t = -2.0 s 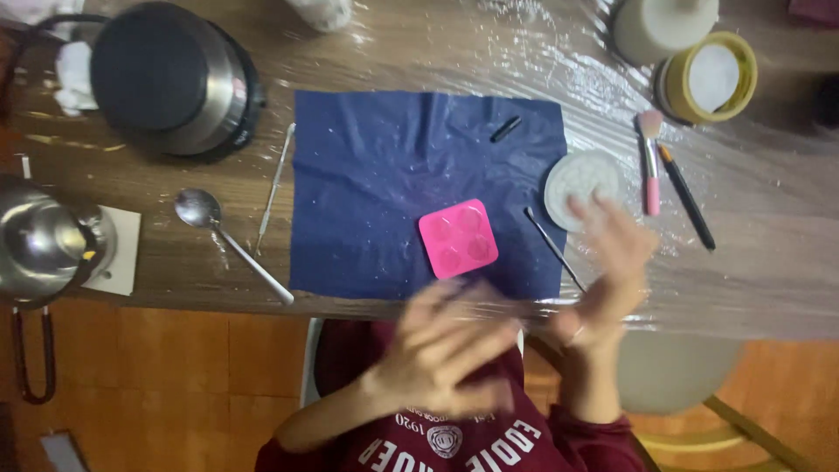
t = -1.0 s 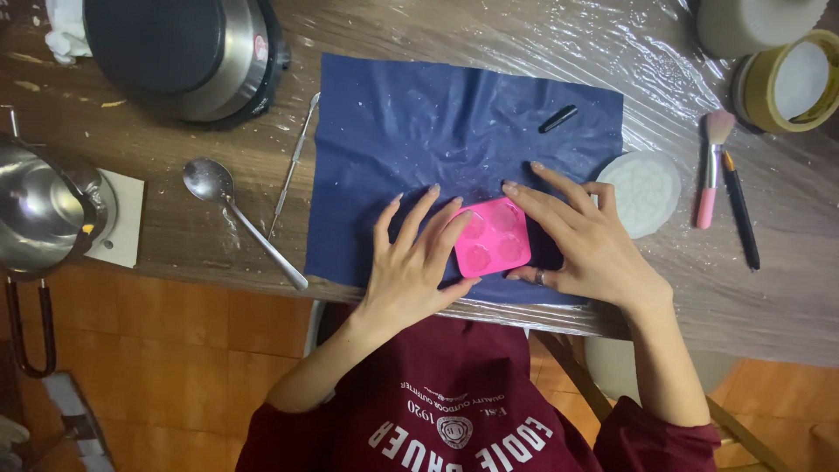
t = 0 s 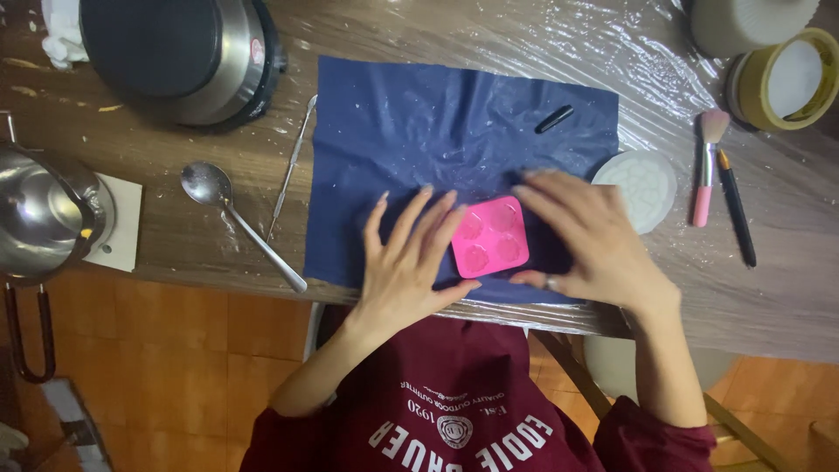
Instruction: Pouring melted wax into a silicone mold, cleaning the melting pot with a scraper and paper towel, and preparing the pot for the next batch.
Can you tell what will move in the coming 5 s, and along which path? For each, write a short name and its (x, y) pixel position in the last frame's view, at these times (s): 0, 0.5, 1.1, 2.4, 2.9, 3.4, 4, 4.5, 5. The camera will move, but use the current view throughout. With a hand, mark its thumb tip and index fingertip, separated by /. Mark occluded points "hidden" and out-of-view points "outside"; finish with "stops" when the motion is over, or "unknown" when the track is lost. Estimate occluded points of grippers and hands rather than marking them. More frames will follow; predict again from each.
round translucent white silicone mold: (634, 191) (636, 195) (630, 211) (498, 134) stops
left hand: (483, 276)/(460, 209) (357, 254)/(335, 238) (399, 263)/(399, 249) (268, 274)/(270, 271) (179, 304)/(198, 308) outside outside (67, 295)/outside (38, 336)/outside
right hand: (515, 287)/(515, 191) (617, 217)/(666, 149) (657, 193)/(673, 157) (542, 133)/(533, 132) (491, 63)/(500, 38) outside outside outside outside

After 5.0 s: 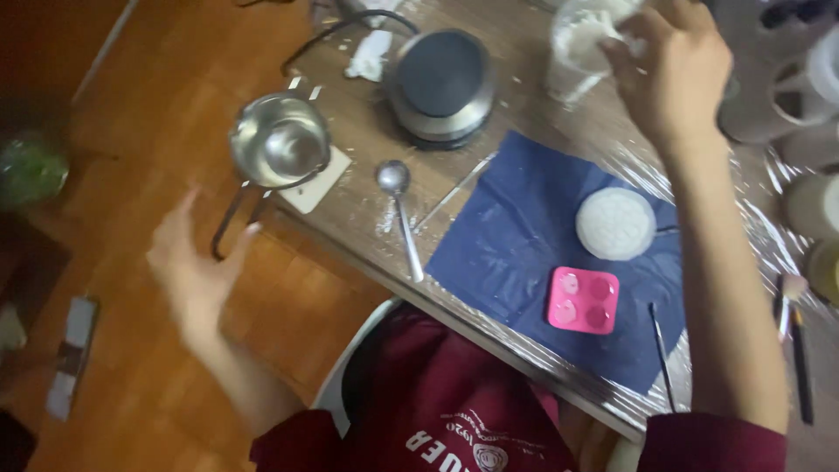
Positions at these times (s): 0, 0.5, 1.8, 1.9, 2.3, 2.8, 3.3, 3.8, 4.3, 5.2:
steel melting pot with black handle: (281, 140) (281, 140) (286, 139) (288, 135) (360, 111) (544, 174) (601, 244) (533, 246) (513, 240) (521, 251)
square pale wooden coaster: (313, 178) (313, 178) (313, 178) (313, 178) (299, 162) (264, 154) (497, 237) (506, 211) stops
left hand: (254, 225)/(197, 188) (263, 197)/(198, 139) (311, 223)/(204, 149) (312, 225)/(212, 145) (318, 225)/(233, 130) (300, 219)/(199, 134) (472, 309)/(508, 203) (462, 295)/(462, 181) (398, 255)/(411, 264) (459, 239)/(463, 241)
right hand: (604, 43)/(622, 35) (409, 231)/(381, 228) (285, 231)/(283, 221) (287, 234)/(285, 223) (362, 247)/(353, 230) (536, 324)/(524, 311) (581, 393)/(570, 378) (504, 355)/(497, 345) (512, 330)/(495, 320) (592, 49)/(610, 48)

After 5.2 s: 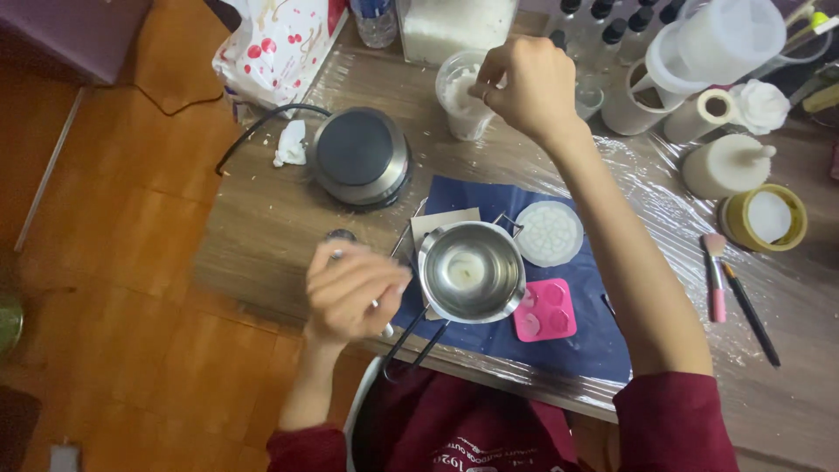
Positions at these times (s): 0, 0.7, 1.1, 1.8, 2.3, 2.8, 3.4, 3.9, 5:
left hand: (400, 283)/(408, 282) (488, 240)/(487, 242) (474, 235)/(475, 248) (490, 242)/(490, 231) (480, 224)/(478, 228) (459, 196)/(442, 223) (441, 192)/(430, 220) stops
right hand: (477, 90)/(490, 87) (503, 233)/(498, 234) (498, 246)/(498, 237) (501, 229)/(501, 231) (507, 234)/(496, 236) (486, 263)/(490, 276) (494, 251)/(491, 262) (491, 260)/(485, 266) (481, 253)/(477, 260)

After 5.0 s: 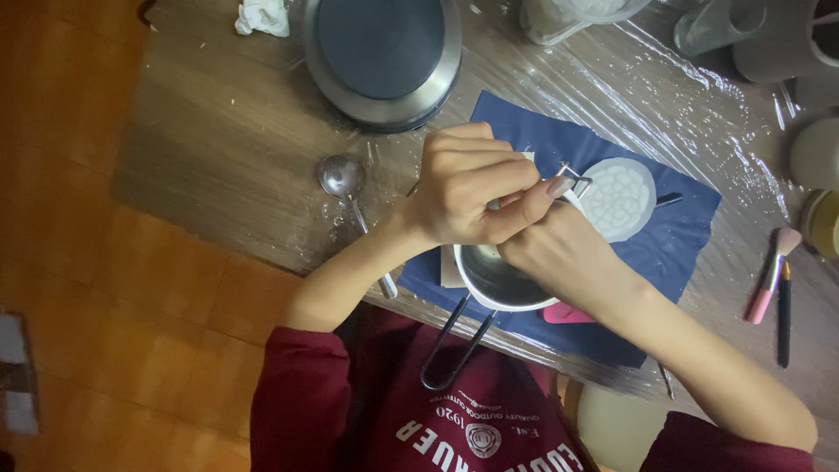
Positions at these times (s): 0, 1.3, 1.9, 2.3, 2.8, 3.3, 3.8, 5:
small white wax piece: hidden hidden hidden hidden (587, 248) (571, 254) (568, 266) (565, 281)
left hand: (554, 177)/(505, 207) (559, 177)/(508, 204) (550, 179)/(510, 207) (558, 186)/(517, 206) (594, 259)/(545, 231) (589, 255)/(543, 260) (590, 273)/(540, 281) (580, 287)/(523, 292)
right hand: (525, 221)/(517, 228) (525, 239)/(530, 252) (486, 198)/(482, 207) (509, 245)/(510, 254) (595, 263)/(601, 264) (582, 271)/(572, 277) (579, 280)/(565, 293) (578, 294)/(568, 314)

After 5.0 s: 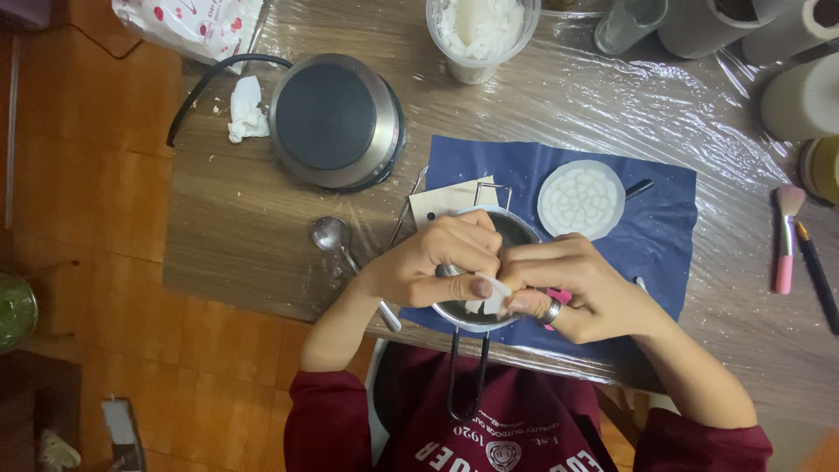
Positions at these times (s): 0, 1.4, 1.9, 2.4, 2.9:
small white wax piece: (494, 288) (503, 290) (515, 285) (499, 285) (487, 302)
left hand: (499, 291)/(468, 305) (499, 288)/(445, 294) (502, 302)/(456, 287) (509, 278)/(478, 285) (498, 290)/(467, 306)
right hand: (501, 298)/(507, 317) (545, 266)/(533, 290) (540, 283)/(535, 283) (528, 271)/(523, 276) (501, 271)/(531, 294)

